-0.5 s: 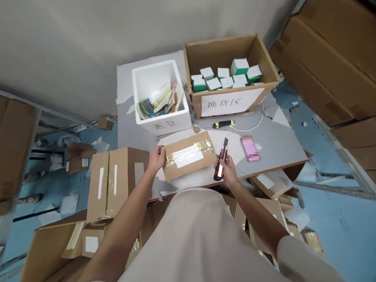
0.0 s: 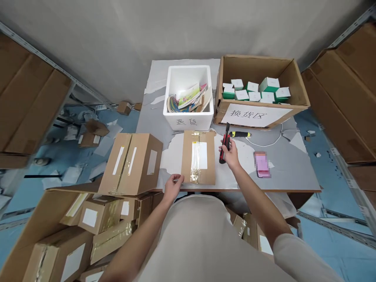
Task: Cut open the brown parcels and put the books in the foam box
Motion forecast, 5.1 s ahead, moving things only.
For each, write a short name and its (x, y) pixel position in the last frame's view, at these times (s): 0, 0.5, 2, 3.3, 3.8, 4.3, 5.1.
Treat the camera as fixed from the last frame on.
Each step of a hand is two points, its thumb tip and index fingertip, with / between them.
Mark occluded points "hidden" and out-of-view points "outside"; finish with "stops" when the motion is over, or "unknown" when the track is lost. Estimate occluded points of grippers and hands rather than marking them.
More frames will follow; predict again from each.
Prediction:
small brown cardboard parcel: (199, 158) (198, 156) (196, 154) (198, 166) (198, 166) (203, 161) (201, 150)
red and black utility knife: (225, 144) (222, 187) (236, 174) (229, 165) (227, 180) (234, 163) (195, 150)
left hand: (184, 177)/(182, 177) (188, 136)/(187, 130) (197, 171)/(189, 147) (176, 161)/(178, 161) (179, 183)/(180, 177) (182, 165)/(179, 158) (191, 163)/(194, 158)
right hand: (224, 145)/(225, 139) (221, 185)/(219, 179) (236, 177)/(231, 163) (223, 167)/(226, 164) (221, 182)/(225, 177) (230, 161)/(231, 160) (203, 153)/(190, 149)

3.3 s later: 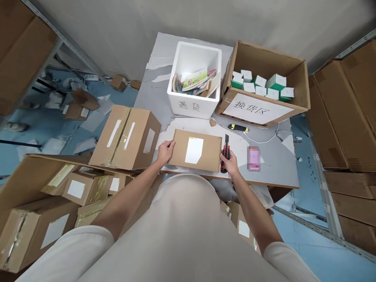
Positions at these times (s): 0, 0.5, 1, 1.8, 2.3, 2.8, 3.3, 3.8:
small brown cardboard parcel: (196, 151) (196, 152) (202, 147) (201, 136) stops
red and black utility knife: (226, 154) (221, 168) (231, 152) (196, 134) (210, 136) (244, 149) (240, 151) (238, 162)
left hand: (174, 143)/(176, 145) (174, 165)/(176, 160) (180, 147)/(178, 141) (190, 147)/(193, 143) (189, 147)/(192, 144) (196, 151)/(194, 139) (203, 156)/(198, 133) (203, 155)/(198, 133)
right hand: (220, 155)/(222, 153) (216, 169)/(219, 165) (228, 149)/(228, 150) (204, 138)/(190, 133) (215, 139)/(203, 136) (250, 156)/(246, 143) (244, 158)/(236, 147) (238, 164)/(231, 153)

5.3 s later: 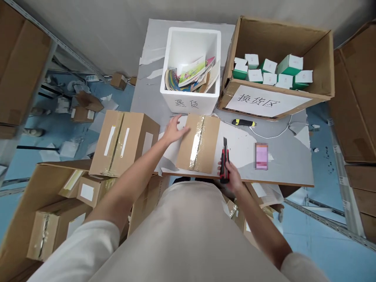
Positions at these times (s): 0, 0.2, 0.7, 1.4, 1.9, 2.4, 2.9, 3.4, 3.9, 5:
small brown cardboard parcel: (198, 143) (198, 143) (191, 143) (191, 143) (192, 144) (193, 145) (193, 140) (193, 143) (195, 136) (195, 143)
red and black utility knife: (224, 162) (217, 172) (227, 134) (233, 159) (231, 159) (236, 175) (228, 155) (225, 166) stops
left hand: (189, 128)/(182, 116) (197, 122)/(195, 113) (170, 149)/(163, 147) (191, 160)/(181, 135) (191, 160)/(182, 135) (192, 160)/(182, 136) (188, 161)/(188, 150) (186, 164)/(190, 153) (181, 151)/(182, 139) (189, 156)/(187, 152)
right hand: (226, 159)/(221, 158) (221, 170)/(216, 167) (228, 133)/(227, 132) (231, 160)/(229, 149) (232, 167)/(228, 154) (236, 177)/(233, 163) (227, 164)/(227, 154) (214, 129)/(213, 118) (205, 132)/(214, 116) unknown

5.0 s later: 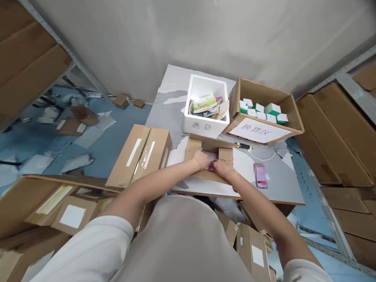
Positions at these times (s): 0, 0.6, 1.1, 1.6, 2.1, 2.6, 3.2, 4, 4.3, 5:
small brown cardboard parcel: (209, 159) (207, 163) (208, 155) (208, 151) (210, 149) (235, 136) stops
pink and white book: hidden (204, 159) (204, 157) (206, 155) (245, 130) (233, 142) (237, 169) (214, 173) (210, 181) (230, 176)
white foam wrapping sheet: hidden (204, 159) (204, 157) (206, 155) (246, 131) (235, 145) (236, 173) (201, 163) (192, 160) (148, 140)
left hand: (208, 169)/(205, 165) (198, 177)/(185, 152) (203, 172)/(188, 151) (203, 167)/(188, 148) (208, 160)/(192, 138) (218, 145)/(212, 139) (209, 167)/(210, 161) unknown

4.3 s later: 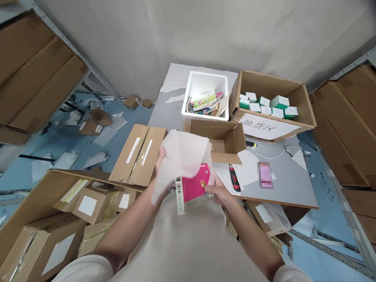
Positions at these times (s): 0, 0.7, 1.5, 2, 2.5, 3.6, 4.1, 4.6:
pink and white book: (196, 180) (216, 176) (233, 131) (236, 133) (235, 129) (237, 136) (229, 154) (220, 145)
white foam wrapping sheet: (179, 159) (139, 139) hidden hidden hidden hidden hidden hidden
left hand: (159, 144)/(177, 146) (127, 139)/(118, 135) (203, 150)/(202, 146) (202, 143)/(203, 142) (203, 140)/(217, 145) (225, 169)/(234, 167) (202, 168)/(205, 162) (191, 153)/(197, 152)
right hand: (205, 191)/(200, 170) (235, 203)/(224, 179) (244, 150)/(243, 132) (275, 113)/(262, 109) (259, 114)/(256, 103) (284, 117)/(267, 109) (256, 123)/(248, 126) (247, 118)/(241, 120)

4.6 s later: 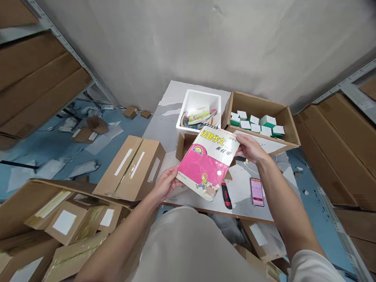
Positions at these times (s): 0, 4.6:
small brown cardboard parcel: (186, 146) outside
left hand: (180, 168)/(186, 167) outside
right hand: (234, 137)/(229, 138) outside

